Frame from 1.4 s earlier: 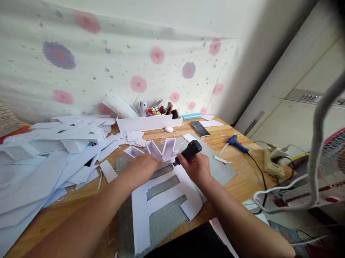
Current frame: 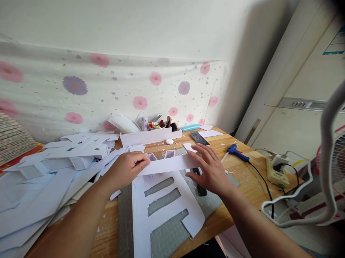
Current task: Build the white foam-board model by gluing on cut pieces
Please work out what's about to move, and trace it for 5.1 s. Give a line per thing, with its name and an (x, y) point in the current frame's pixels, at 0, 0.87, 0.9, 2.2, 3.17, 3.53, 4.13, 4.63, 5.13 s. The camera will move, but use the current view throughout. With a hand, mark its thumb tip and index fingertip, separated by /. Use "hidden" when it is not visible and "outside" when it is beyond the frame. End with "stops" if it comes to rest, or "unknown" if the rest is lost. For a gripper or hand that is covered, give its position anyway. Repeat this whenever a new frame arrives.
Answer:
blue hot glue gun: (237, 152) (237, 152) (237, 152) (237, 152) (237, 152) (237, 152) (232, 149) (212, 133) (178, 139)
short white foam strip: hidden hidden hidden (161, 170) (166, 173) (166, 176) (160, 166) (154, 159) (150, 157)
long white foam strip: (168, 165) (167, 170) (167, 170) (158, 189) (167, 181) (169, 186) (205, 167) stops
left hand: (150, 159)/(148, 166) (153, 165)/(150, 171) (153, 165)/(150, 172) (154, 166)/(155, 171) (157, 173)/(161, 176) (157, 175)/(160, 179) (157, 161)/(157, 167) (154, 154)/(152, 160) (152, 152)/(150, 158)
right hand: (188, 172)/(189, 152) (186, 165)/(185, 163) (186, 165)/(186, 163) (168, 185)/(164, 187) (181, 178)/(167, 177) (187, 173)/(183, 172) (231, 150)/(230, 151) (213, 139)/(213, 132) (179, 150)/(173, 146)

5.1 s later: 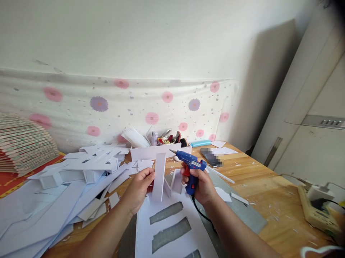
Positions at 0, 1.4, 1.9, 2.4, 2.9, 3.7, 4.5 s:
blue hot glue gun: (190, 161) (191, 170) (190, 172) (188, 175) (186, 178) (183, 186) (180, 194)
short white foam strip: (159, 177) (160, 179) (159, 178) (157, 177) (155, 175) (149, 168) (144, 166)
left hand: (161, 172)/(158, 178) (162, 173)/(160, 178) (160, 173)/(159, 176) (158, 171)/(159, 173) (157, 171)/(157, 171) (151, 166)/(149, 168) (146, 162)/(143, 166)
right hand: (190, 171)/(184, 166) (182, 178)/(185, 175) (180, 181)/(182, 178) (180, 184)/(181, 181) (179, 188)/(181, 186) (175, 197)/(184, 195) (176, 205)/(182, 205)

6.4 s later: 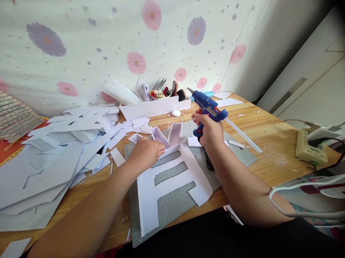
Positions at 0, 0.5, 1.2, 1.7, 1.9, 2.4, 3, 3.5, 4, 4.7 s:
blue hot glue gun: (208, 105) (208, 106) (206, 107) (207, 107) (206, 107) (207, 107) (236, 97) (250, 94) (234, 99) (228, 100)
long white foam strip: (195, 142) (195, 142) (195, 142) (195, 142) (195, 142) (195, 142) (205, 140) (204, 130) (170, 158) (172, 159)
right hand: (195, 114)/(197, 113) (195, 115)/(197, 114) (193, 115)/(196, 114) (194, 116)/(196, 114) (193, 116)/(196, 114) (194, 115)/(196, 114) (221, 102)/(224, 102) (232, 98)/(234, 99) (217, 105)/(219, 104) (212, 107)/(215, 106)

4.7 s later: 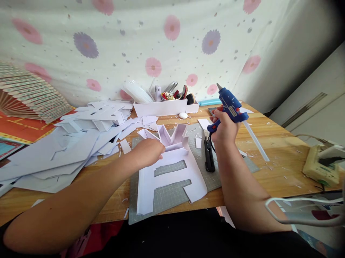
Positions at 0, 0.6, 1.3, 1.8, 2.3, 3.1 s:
blue hot glue gun: (231, 105) (193, 123) (194, 126) (194, 126) (191, 128) (188, 131)
long white foam strip: (172, 154) (151, 129) (152, 135) (151, 136) (150, 135) (147, 132)
left hand: (160, 157)/(155, 159) (150, 135)/(148, 142) (151, 139)/(152, 146) (150, 140)/(151, 147) (148, 140)/(153, 145) (146, 138)/(152, 142)
right hand: (216, 110)/(218, 110) (182, 131)/(183, 129) (182, 133)/(183, 132) (182, 133)/(184, 133) (181, 135)/(185, 136) (178, 139)/(183, 139)

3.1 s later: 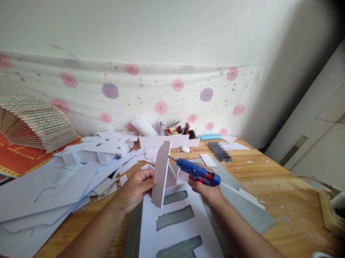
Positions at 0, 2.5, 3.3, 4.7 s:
blue hot glue gun: (198, 172) (191, 182) (190, 183) (188, 189)
long white foam strip: (161, 174) (152, 164) (151, 163) (145, 159)
left hand: (158, 180)/(161, 183) (150, 172)/(154, 172) (149, 171)/(153, 170) (143, 167)/(147, 165)
right hand: (189, 181)/(193, 181) (183, 192)/(189, 190) (182, 192)/(188, 192) (182, 198)/(188, 197)

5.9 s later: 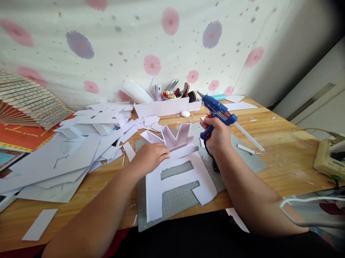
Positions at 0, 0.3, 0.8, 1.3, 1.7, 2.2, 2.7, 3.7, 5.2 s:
blue hot glue gun: (218, 110) (218, 110) (217, 111) (215, 111) (214, 112) (214, 113) (212, 113) (233, 108) (271, 140)
long white foam strip: (178, 153) (177, 153) (176, 155) (176, 155) (176, 156) (177, 156) (173, 158) (170, 157) (170, 157)
left hand: (169, 155)/(168, 160) (169, 155)/(164, 161) (168, 157)/(163, 163) (167, 157)/(163, 163) (166, 158)/(162, 162) (167, 158)/(162, 163) (161, 150)/(162, 154) (151, 136)/(150, 137) unknown
right hand: (205, 120)/(208, 118) (206, 119)/(209, 117) (204, 120)/(207, 119) (203, 121)/(205, 120) (202, 121)/(204, 120) (200, 122)/(203, 120) (199, 123)/(202, 121) (221, 117)/(219, 117) unknown

